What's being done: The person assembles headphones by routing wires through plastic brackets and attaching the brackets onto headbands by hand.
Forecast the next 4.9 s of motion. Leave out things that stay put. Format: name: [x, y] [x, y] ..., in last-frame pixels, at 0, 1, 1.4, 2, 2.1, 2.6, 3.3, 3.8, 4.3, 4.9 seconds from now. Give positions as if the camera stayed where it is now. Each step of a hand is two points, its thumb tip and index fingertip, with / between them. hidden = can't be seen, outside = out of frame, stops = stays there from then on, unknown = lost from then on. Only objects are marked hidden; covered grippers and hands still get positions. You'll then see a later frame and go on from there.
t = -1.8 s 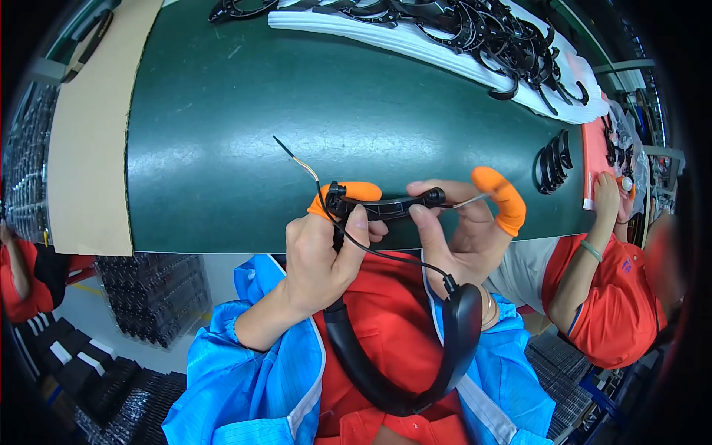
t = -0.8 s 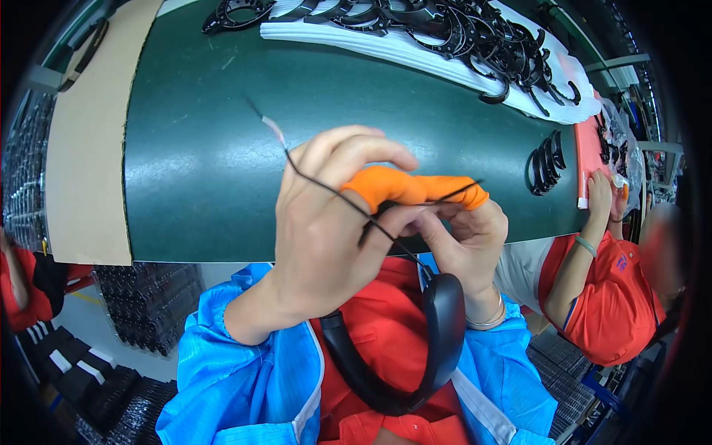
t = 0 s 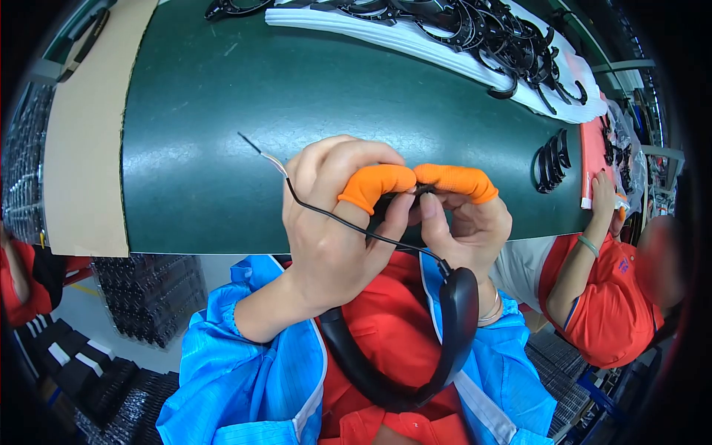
black headband with wires and bracket: [397, 400] [392, 401] [393, 401] [403, 404] [405, 404] [411, 379] [413, 394] [412, 410] [415, 410] [419, 409]
curved black plastic bracket cover: [536, 171] [536, 171] [536, 171] [536, 171] [536, 171] [549, 160] [558, 136] [469, 130] stops
right hand: [421, 197]/[424, 168] [418, 213]/[420, 182] [419, 213]/[423, 184] [443, 214]/[453, 182] [446, 215]/[458, 183] [544, 161]/[563, 158] [575, 139]/[580, 131] [455, 198]/[470, 152] [444, 199]/[452, 155] [455, 201]/[462, 163]

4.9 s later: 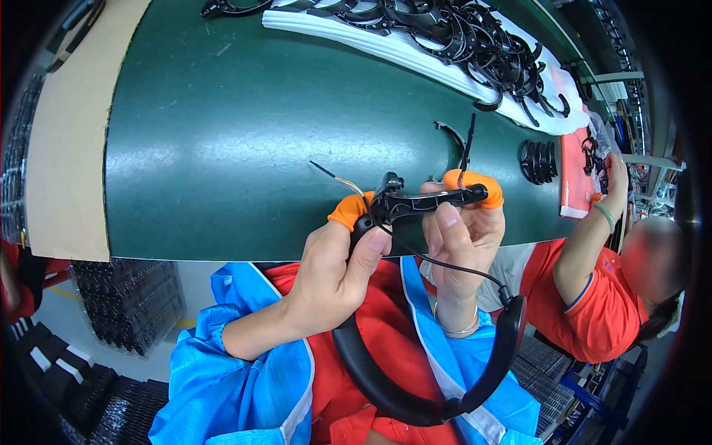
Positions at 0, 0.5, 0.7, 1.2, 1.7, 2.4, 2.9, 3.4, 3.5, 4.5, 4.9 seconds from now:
black headband with wires and bracket: [414, 412] [415, 413] [414, 414] [389, 399] [402, 402] [401, 402] [398, 401] [386, 399] [394, 398] [402, 395] [401, 402]
curved black plastic bracket cover: [458, 140] [458, 140] [458, 140] [458, 140] [466, 130] [460, 141] [464, 170] [422, 168] [422, 169] [420, 170] [367, 168]
left hand: [381, 234]/[378, 207] [377, 227]/[372, 232] [378, 227]/[371, 235] [306, 178]/[323, 199] [333, 189]/[339, 212] [330, 189]/[342, 216] [324, 187]/[342, 211] [328, 185]/[342, 200] [333, 184]/[346, 199] [324, 189]/[338, 207] [336, 196]/[348, 195]
right hand: [443, 209]/[451, 172] [451, 200]/[450, 168] [450, 200]/[449, 173] [473, 199]/[476, 175] [479, 161]/[485, 148] [521, 146]/[518, 136] [512, 159]/[519, 153] [463, 120]/[468, 115] [451, 132]/[462, 127] [482, 154]/[487, 132] [435, 152]/[447, 130]

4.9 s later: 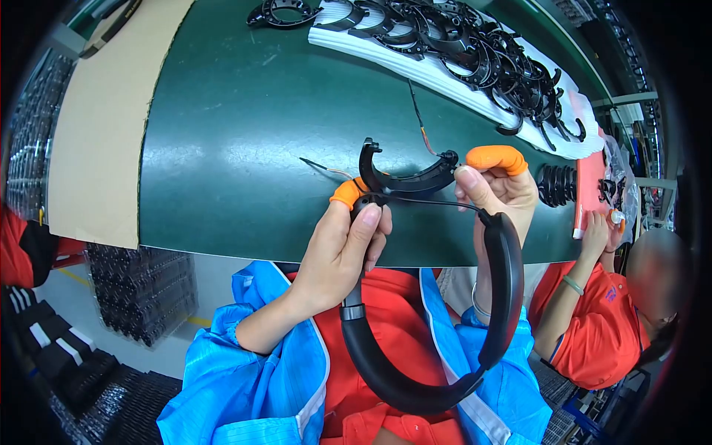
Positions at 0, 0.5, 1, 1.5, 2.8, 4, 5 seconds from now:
black headband with wires and bracket: [416, 399] [413, 403] [403, 406] [408, 372] [406, 416] [388, 10] [492, 7]
curved black plastic bracket cover: [403, 185] [403, 193] [407, 203] [415, 203] [413, 226] hidden hidden
left hand: [371, 208]/[381, 208] [376, 217]/[376, 216] [385, 225]/[383, 217] [380, 233]/[378, 215] [387, 218]/[396, 211] [236, 178]/[218, 138] [248, 181]/[246, 148]
right hand: [461, 174]/[472, 155] [454, 185]/[474, 168] [451, 198]/[447, 166] [460, 197]/[450, 166] [442, 218]/[428, 204] outside [653, 252]/[676, 196]

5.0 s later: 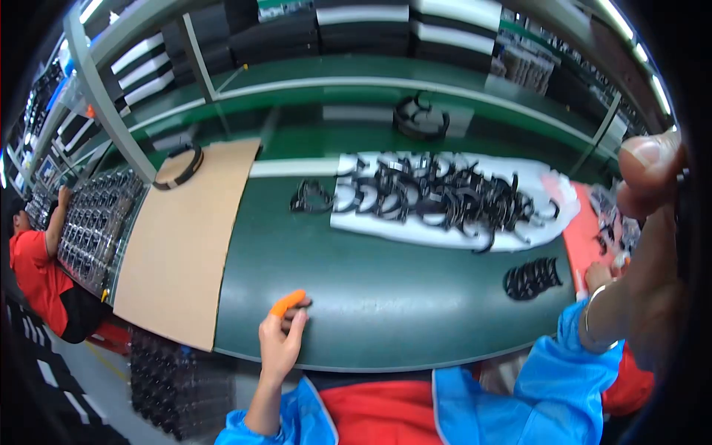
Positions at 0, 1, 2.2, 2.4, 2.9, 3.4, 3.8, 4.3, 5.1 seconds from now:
black headband with wires: [186, 175] [186, 175] [277, 220] [335, 293] [461, 273] [439, 346] [430, 357] [436, 366] [391, 403]
left hand: [301, 313]/[299, 294] outside [239, 247]/[233, 218] [296, 306]/[303, 269] [355, 304]/[366, 291] [301, 287]/[319, 273] [305, 303]/[315, 288] [289, 306]/[311, 288] [404, 336]/[413, 332]
right hand: [593, 272]/[606, 208] [563, 177]/[557, 108] [389, 302]/[396, 237] [388, 296]/[375, 265] [438, 308]/[429, 288] [418, 379]/[421, 355] [418, 390]/[418, 363] [422, 397]/[424, 373] [495, 245]/[494, 232]

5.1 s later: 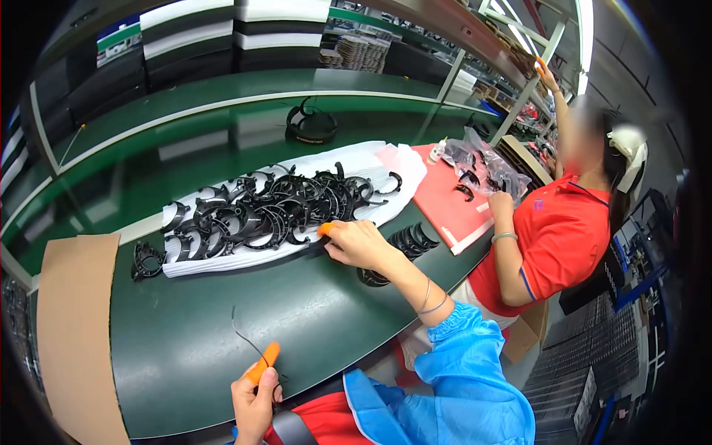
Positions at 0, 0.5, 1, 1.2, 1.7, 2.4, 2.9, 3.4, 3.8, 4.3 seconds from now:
black headband with wires: [295, 432] outside outside outside outside outside outside stops
black C-shaped plastic bracket: [320, 241] [309, 249] [275, 268] [271, 275] [290, 273] [276, 361] [281, 364] [278, 364] [267, 369] [266, 374]
left hand: [268, 369]/[278, 360] [277, 373]/[282, 375] [293, 381]/[298, 371] [293, 380]/[298, 370] [290, 378]/[295, 368] [283, 388]/[286, 380] [280, 381]/[274, 361] [279, 384]/[262, 359] [270, 385]/[259, 360] [264, 380]/[255, 367]
right hand: [331, 243]/[326, 232] [329, 226]/[317, 232] [297, 243]/[282, 255] [293, 250]/[277, 265] [312, 250]/[290, 264] [296, 348]/[286, 345] [293, 358]/[284, 356] [279, 371]/[272, 361] [285, 368]/[281, 355] [293, 380]/[287, 370]

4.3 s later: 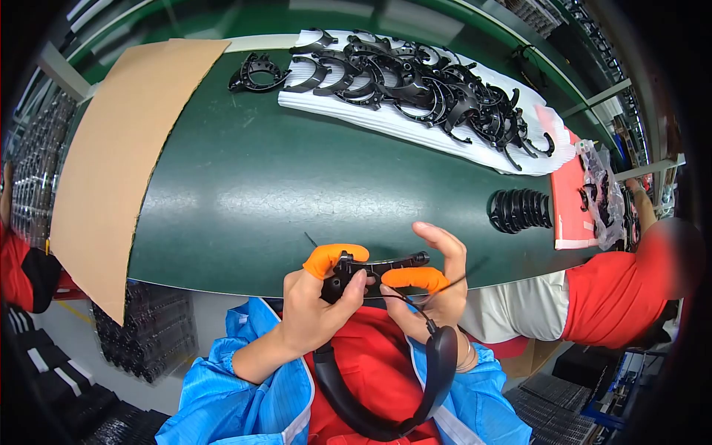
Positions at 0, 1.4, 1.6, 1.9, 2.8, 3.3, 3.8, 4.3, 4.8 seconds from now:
black headband with wires: [384, 431] [383, 384] [374, 342] [324, 277] [309, 247] stops
black C-shaped plastic bracket: [367, 268] [375, 232] [372, 192] [309, 133] hidden hidden hidden hidden hidden
cardboard sheet with six headbands: hidden hidden hidden hidden [503, 118] [311, 89] [54, 210] [82, 177] [86, 181]
left hand: [360, 275]/[358, 254] [357, 241]/[356, 225] [348, 203]/[345, 187] [289, 135]/[284, 129] [207, 56]/outside [85, 222]/[111, 83] [48, 307]/[31, 260] [66, 272]/[59, 254] [84, 275]/[84, 265]
right hand: [393, 290]/[397, 275] [403, 230]/[408, 210] [393, 189]/[398, 170] [451, 166]/[455, 135] [397, 435]/outside outside/[399, 405] [356, 29]/[344, 22] [175, 87]/[183, 86] [157, 77]/[164, 74]

